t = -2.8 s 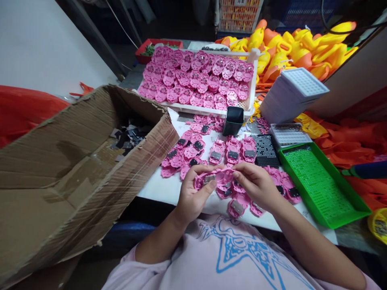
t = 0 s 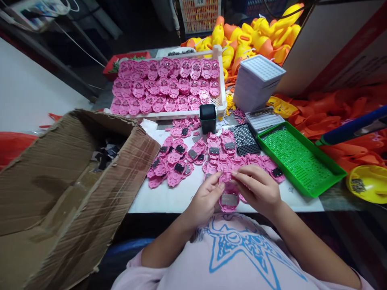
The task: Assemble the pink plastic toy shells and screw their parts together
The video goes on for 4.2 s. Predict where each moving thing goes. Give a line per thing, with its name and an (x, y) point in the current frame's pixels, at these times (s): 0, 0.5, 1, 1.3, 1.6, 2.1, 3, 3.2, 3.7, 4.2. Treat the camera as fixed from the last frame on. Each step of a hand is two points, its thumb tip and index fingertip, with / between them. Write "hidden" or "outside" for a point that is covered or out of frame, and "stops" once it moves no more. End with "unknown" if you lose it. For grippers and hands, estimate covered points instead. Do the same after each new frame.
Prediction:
pink toy shell with gray plate: (228, 190) (225, 196) (220, 197) (215, 203) (202, 197) (197, 154) (202, 150) (200, 155) stops
left hand: (225, 183)/(227, 171) (222, 177)/(224, 184) (215, 187)/(220, 191) (213, 185)/(214, 190) (202, 176)/(203, 182) (197, 144)/(194, 149) (201, 144)/(197, 145) (189, 152)/(186, 146) (181, 157)/(175, 147) (178, 156)/(166, 141)
right hand: (237, 181)/(230, 175) (230, 189)/(226, 184) (223, 195)/(224, 191) (220, 207)/(220, 192) (228, 203)/(222, 193) (233, 198)/(229, 190) (236, 195)/(230, 190) (241, 186)/(237, 183) (245, 115)/(245, 116) (236, 118)/(237, 119)

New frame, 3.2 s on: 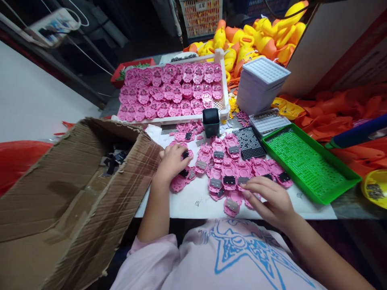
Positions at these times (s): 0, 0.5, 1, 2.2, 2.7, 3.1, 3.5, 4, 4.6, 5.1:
pink toy shell with black plate: (183, 155) (182, 155) (176, 155) (215, 209) (214, 214) (214, 218) (204, 221) (158, 211) (155, 210) (168, 205)
left hand: (193, 156)/(190, 151) (185, 162)/(179, 152) (182, 162)/(170, 147) (207, 184)/(228, 183) (211, 187)/(226, 193) (212, 192)/(227, 196) (205, 199)/(217, 203) (155, 188)/(178, 188) (156, 188)/(171, 189) (166, 184)/(180, 186)
right hand: (246, 193)/(241, 190) (249, 119)/(249, 120) (240, 121)/(241, 123) (223, 186)/(220, 186) (226, 192)/(223, 193) (225, 193)/(223, 195) (214, 200)/(213, 202) (193, 144)/(194, 147) (194, 147)/(196, 142) (190, 145)/(191, 139)

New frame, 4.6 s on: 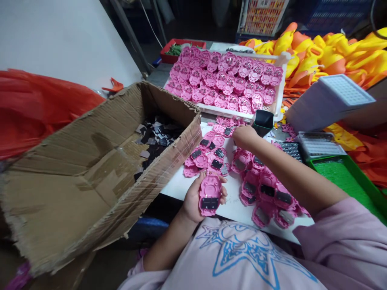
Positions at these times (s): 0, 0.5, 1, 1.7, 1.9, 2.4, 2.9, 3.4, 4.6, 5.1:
pink toy shell with black plate: (210, 195) (219, 195) (247, 180) (278, 177) (278, 175) (282, 178) (278, 179) (280, 180) (249, 155) (259, 162)
left hand: (203, 172)/(218, 178) (213, 172)/(227, 178) (249, 162)/(254, 161) (275, 157)/(276, 156) (276, 158)/(271, 154) (288, 163)/(279, 160) (284, 166)/(276, 168) (290, 169)/(274, 168) (256, 141)/(250, 139) (262, 153)/(260, 149)
right hand: (232, 142)/(235, 138) (228, 139)/(229, 134) (281, 164)/(275, 158) (294, 171)/(296, 165) (291, 169)/(293, 162) (288, 171)/(290, 168) (282, 178)/(294, 173) (285, 184)/(305, 177) (287, 178)/(290, 172) (291, 175)/(293, 170)

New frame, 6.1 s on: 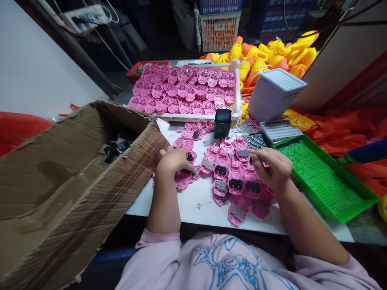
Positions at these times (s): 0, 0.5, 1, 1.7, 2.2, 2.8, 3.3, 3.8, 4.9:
pink toy shell with black plate: (188, 159) (188, 157) (183, 150) (192, 152) (196, 149) (229, 152) (233, 154) (234, 159) (268, 144)
left hand: (197, 171)/(187, 161) (192, 163)/(190, 159) (194, 149)/(194, 143) (197, 141)/(194, 137) (198, 134)/(197, 133) (218, 138)/(218, 139) (231, 150)/(221, 146) (235, 160)/(230, 154) unknown
right hand: (252, 159)/(248, 155) (256, 121)/(255, 124) (248, 128)/(250, 123) (248, 129)/(250, 124) (247, 119)/(247, 118) (251, 152)/(250, 148) (249, 149)/(246, 150) (250, 155)/(247, 157) (270, 142)/(258, 142)

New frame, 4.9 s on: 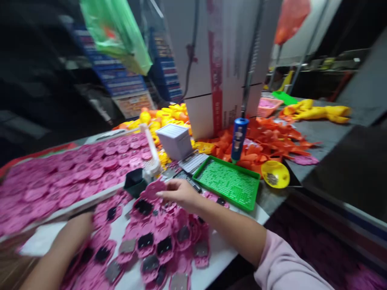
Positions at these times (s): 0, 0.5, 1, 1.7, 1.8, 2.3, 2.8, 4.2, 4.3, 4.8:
pink toy shell with black plate: (149, 200) (151, 200) (152, 202) (147, 231) (148, 233) (148, 236) (153, 229) (141, 236) (141, 233) (128, 247)
right hand: (156, 194)/(161, 194) (156, 198)/(160, 196) (156, 197)/(163, 197) (149, 220)/(161, 220) (150, 221)/(162, 221) (149, 225)/(151, 219) (158, 213)/(149, 209) (155, 227)/(138, 225) (154, 231)/(137, 229) (151, 247)/(134, 245)

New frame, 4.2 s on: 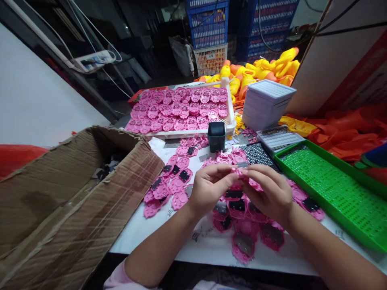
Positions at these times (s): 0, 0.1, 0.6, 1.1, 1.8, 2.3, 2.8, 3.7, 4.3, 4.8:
pink toy shell with black plate: (235, 184) (238, 182) (229, 188) (233, 196) (232, 199) (226, 181) (231, 172) (222, 165) (244, 161) (243, 162)
left hand: (241, 179)/(238, 170) (248, 189)/(241, 174) (229, 174)/(231, 165) (240, 179)/(241, 166) (242, 180)/(244, 174) (226, 161)/(223, 157) (230, 165)/(227, 149) (217, 159)/(213, 142) (196, 145)/(196, 139) (191, 161)/(186, 155)
right hand: (245, 184)/(240, 174) (244, 187)/(240, 176) (249, 202)/(239, 191) (241, 204)/(238, 180) (240, 215)/(240, 187) (229, 203)/(236, 171) (235, 188)/(239, 170) (234, 187)/(233, 174) (242, 174)/(241, 159) (243, 173)/(240, 159)

